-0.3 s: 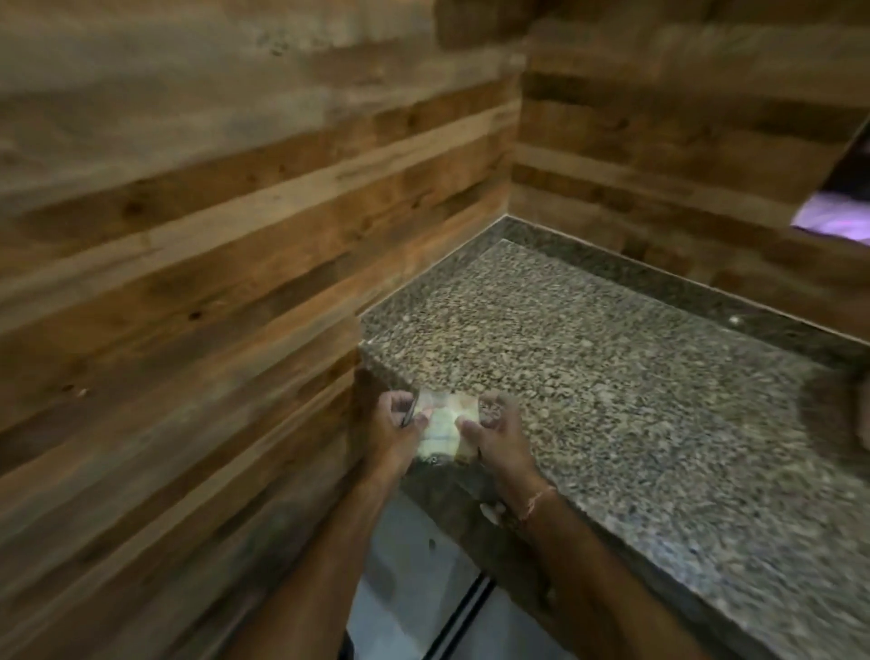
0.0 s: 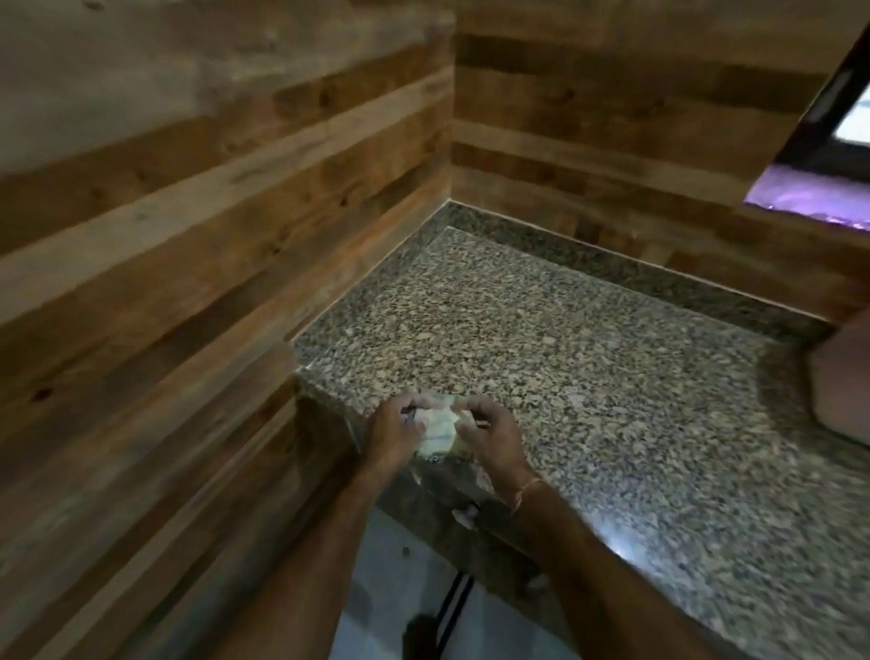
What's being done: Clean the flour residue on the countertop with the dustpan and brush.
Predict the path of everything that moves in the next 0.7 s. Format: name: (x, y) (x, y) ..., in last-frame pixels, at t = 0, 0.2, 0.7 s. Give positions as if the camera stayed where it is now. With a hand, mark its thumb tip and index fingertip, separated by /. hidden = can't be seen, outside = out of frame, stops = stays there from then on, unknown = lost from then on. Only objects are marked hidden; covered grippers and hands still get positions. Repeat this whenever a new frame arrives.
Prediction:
folded pale green cloth: (436, 427) (440, 406) (452, 403)
left hand: (418, 427)/(433, 411) (428, 412)/(438, 389) (442, 401)/(439, 374)
right hand: (459, 427)/(452, 412) (455, 416)/(454, 391) (484, 402)/(494, 384)

